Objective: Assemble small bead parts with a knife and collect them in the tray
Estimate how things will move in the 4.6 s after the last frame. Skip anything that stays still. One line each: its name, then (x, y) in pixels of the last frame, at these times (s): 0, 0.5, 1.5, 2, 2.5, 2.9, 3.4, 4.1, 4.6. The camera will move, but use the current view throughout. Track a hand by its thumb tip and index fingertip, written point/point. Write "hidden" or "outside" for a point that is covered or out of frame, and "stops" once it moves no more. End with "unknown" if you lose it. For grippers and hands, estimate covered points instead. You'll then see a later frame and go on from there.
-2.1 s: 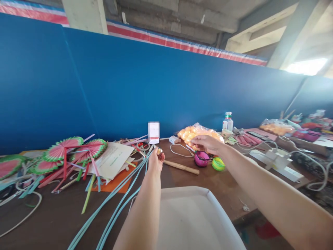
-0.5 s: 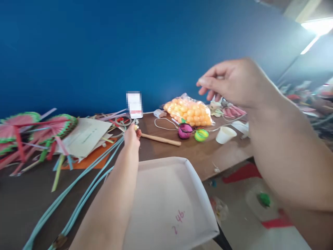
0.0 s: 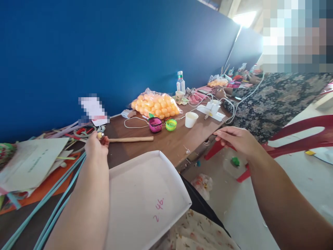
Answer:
left hand: (96, 132)/(98, 134) (96, 131)/(98, 133) (97, 129)/(100, 132) (93, 130)/(96, 132) (90, 133)/(95, 134) (92, 132)/(97, 133) (87, 134)/(92, 133) (88, 132)/(90, 130) (84, 131)/(89, 129)
right hand: (216, 132)/(215, 135) (190, 128)/(191, 132) (156, 123)/(155, 125) (105, 102)/(109, 102) (101, 127)/(104, 127) (98, 129)/(101, 129) (96, 127)/(99, 127) stops

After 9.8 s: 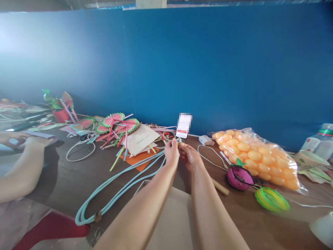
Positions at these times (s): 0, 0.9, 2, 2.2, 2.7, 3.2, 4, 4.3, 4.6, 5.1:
wooden-handled tool: (211, 180) (211, 180) (211, 180) (211, 180) (211, 180) (199, 168) (203, 162) (202, 159) stops
small yellowish bead part: (178, 144) (177, 145) (177, 145) (177, 144) (178, 145) (174, 142) (171, 144) stops
right hand: (180, 144)/(181, 145) (179, 144)/(181, 147) (181, 143)/(183, 146) (181, 142)/(183, 146) (179, 143)/(181, 146) (185, 152)/(187, 148) (190, 148)/(190, 143) (189, 148)/(187, 142) stops

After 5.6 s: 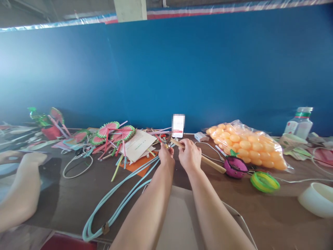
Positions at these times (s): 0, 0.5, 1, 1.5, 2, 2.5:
wooden-handled tool: (198, 156) (198, 154) (198, 155) (200, 157) (203, 169) (204, 172)
small yellowish bead part: (169, 147) (169, 146) (169, 146) (169, 146) (170, 143) (175, 143)
left hand: (162, 143)/(165, 144) (162, 143)/(165, 144) (161, 144)/(165, 144) (162, 142)/(166, 142) (165, 138)/(171, 137) (172, 138)/(176, 138)
right hand: (183, 148)/(181, 143) (183, 147)/(181, 143) (183, 148)/(181, 144) (187, 147)/(185, 142) (187, 156)/(186, 154) (182, 141)/(181, 140)

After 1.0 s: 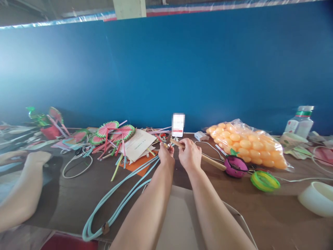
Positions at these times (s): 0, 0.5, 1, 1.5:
wooden-handled tool: (198, 155) (200, 156) (203, 168) (204, 171)
small yellowish bead part: (169, 146) (169, 145) (170, 142) (175, 142)
left hand: (161, 143)/(164, 143) (162, 142)/(165, 142) (164, 138)/(170, 136) (172, 138)/(176, 137)
right hand: (183, 147)/(180, 143) (186, 146)/(185, 142) (187, 156)/(185, 153) (182, 140)/(180, 140)

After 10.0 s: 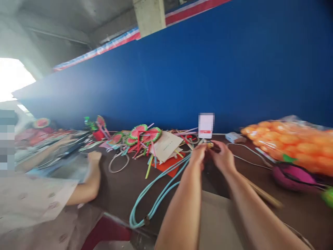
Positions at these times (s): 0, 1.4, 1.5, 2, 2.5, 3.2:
wooden-handled tool: (245, 180) (245, 180) (245, 180) (240, 175) (238, 169) (238, 171)
small yellowish bead part: (210, 145) (210, 141) (210, 141) (194, 144) (195, 145) (199, 146)
left hand: (207, 144)/(208, 144) (211, 143)/(209, 140) (211, 143)/(210, 140) (191, 141)/(191, 141) (192, 140)/(191, 143) (197, 141)/(194, 144)
right hand: (207, 148)/(210, 142) (214, 142)/(212, 139) (213, 142)/(212, 140) (213, 152)/(216, 149) (218, 150)/(218, 146) (215, 150)/(213, 142)

